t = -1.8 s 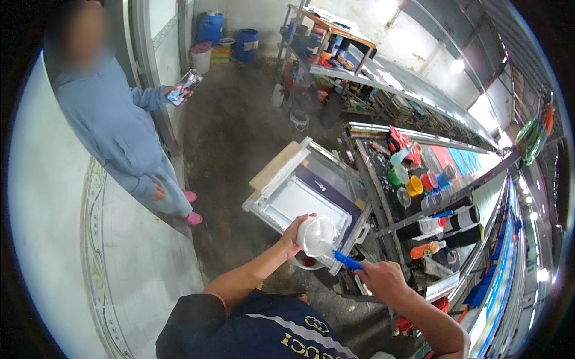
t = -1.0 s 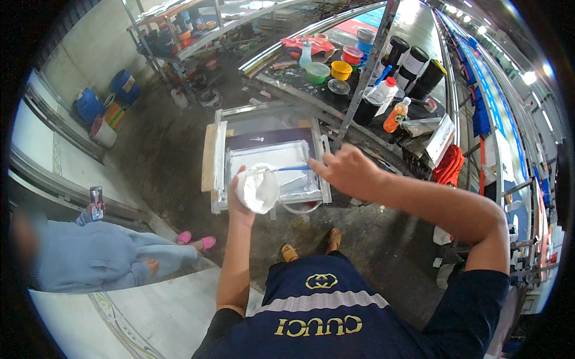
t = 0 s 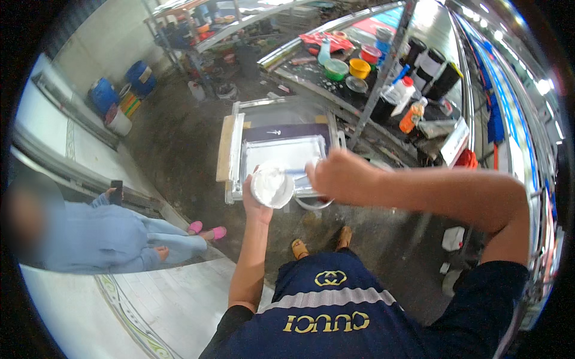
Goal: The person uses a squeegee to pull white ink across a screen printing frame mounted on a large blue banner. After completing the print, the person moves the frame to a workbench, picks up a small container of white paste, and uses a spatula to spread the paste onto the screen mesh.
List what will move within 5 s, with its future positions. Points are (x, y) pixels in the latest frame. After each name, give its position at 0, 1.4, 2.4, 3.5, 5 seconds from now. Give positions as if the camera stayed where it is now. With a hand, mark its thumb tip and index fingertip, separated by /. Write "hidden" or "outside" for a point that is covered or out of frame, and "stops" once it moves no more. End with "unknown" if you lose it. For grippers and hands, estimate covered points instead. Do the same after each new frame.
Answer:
small tub of white paste: (271, 186) (264, 185) (250, 185) (284, 181) (348, 197)
blue-handled spatula: (293, 171) (293, 177) (286, 209) (322, 175) (352, 167)
left hand: (246, 177)/(262, 167) (245, 177)/(262, 166) (225, 179)/(235, 162) (262, 167)/(276, 159) (336, 188)/(350, 179)
right hand: (322, 193)/(327, 182) (327, 186)/(321, 176) (314, 209)/(313, 222) (348, 186)/(354, 181) (405, 117)/(417, 110)

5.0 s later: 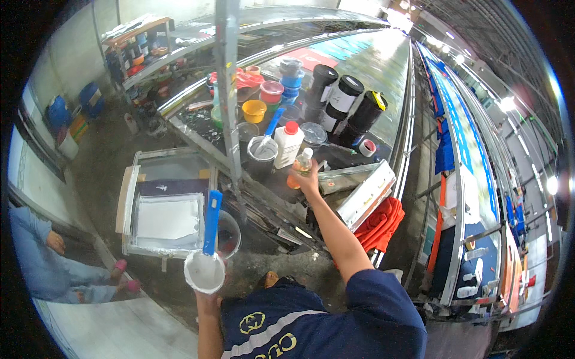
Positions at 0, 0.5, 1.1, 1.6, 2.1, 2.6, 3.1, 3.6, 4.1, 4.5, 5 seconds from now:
small tub of white paste: (205, 271) (195, 245) (213, 251) (209, 275) (174, 280) (126, 265) (140, 253) (141, 253) (140, 257) (151, 266) (151, 265)
blue-handled spatula: (210, 239) (203, 212) (224, 216) (211, 240) (182, 256) (114, 255) (125, 247) (114, 259) (124, 271) (130, 253) (136, 261)
orange drink bottle with white cap: (300, 168) (240, 247) (247, 247) (292, 166) (278, 171) stops
left hand: (192, 262)/(208, 253) (180, 237)/(188, 223) (196, 248)/(208, 235) (213, 272)/(202, 257) (152, 271)/(164, 260) (109, 258)/(119, 251) (124, 246)/(134, 237) (123, 242)/(136, 236) (126, 247)/(138, 241) (137, 254)/(148, 249) (134, 255)/(147, 251)
right hand: (289, 169)/(310, 157) (242, 250)/(249, 220) (251, 259)/(253, 229) (285, 168)/(304, 156) (197, 220)/(195, 220) (137, 250)/(121, 247) (132, 252)/(141, 249) (125, 258)/(124, 252) (139, 271)/(138, 265) (144, 259)/(148, 259) (147, 270)/(158, 266)

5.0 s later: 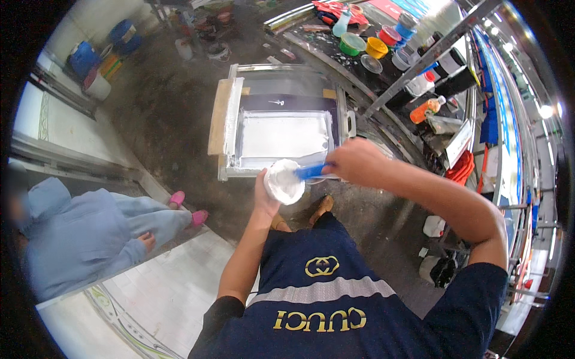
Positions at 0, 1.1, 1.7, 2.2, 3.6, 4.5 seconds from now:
small tub of white paste: (285, 181) (267, 175) (257, 170) (266, 170) (262, 103) (203, 222)
blue-handled spatula: (305, 172) (305, 180) (286, 197) (293, 184) (289, 143) (266, 148)
left hand: (263, 169)/(279, 164) (248, 161)/(262, 158) (234, 162)/(245, 149) (249, 159)/(267, 152) (229, 94)/(245, 78) (184, 231)/(188, 214)
right hand: (328, 182)/(343, 178) (328, 188)/(327, 182) (317, 202)/(315, 214) (322, 191)/(323, 185) (315, 167)/(303, 166) (281, 146)/(277, 145)

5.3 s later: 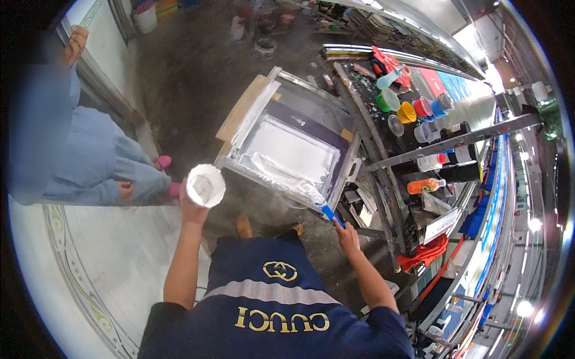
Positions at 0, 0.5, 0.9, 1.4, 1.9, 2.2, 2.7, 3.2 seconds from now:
small tub of white paste: (206, 186) (214, 183) (188, 202) (203, 199) (235, 178) (258, 158) (250, 139) (251, 146)
blue-handled spatula: (326, 211) (316, 206) (268, 168) (301, 178) (329, 217) (324, 193) (303, 168) (295, 181)
left hand: (184, 180)/(199, 171) (191, 176)/(211, 168) (166, 196)/(182, 184) (181, 192)/(198, 181) (218, 170)/(235, 165) (242, 137)/(260, 138) (239, 114)/(255, 109) (233, 140)/(244, 133)
right hand: (342, 229)/(336, 217) (326, 219)/(323, 216) (278, 173)/(275, 172) (317, 184)/(313, 181) (343, 242)/(339, 229) (356, 227)/(350, 208) (331, 195)/(319, 177) (318, 206)/(307, 199)

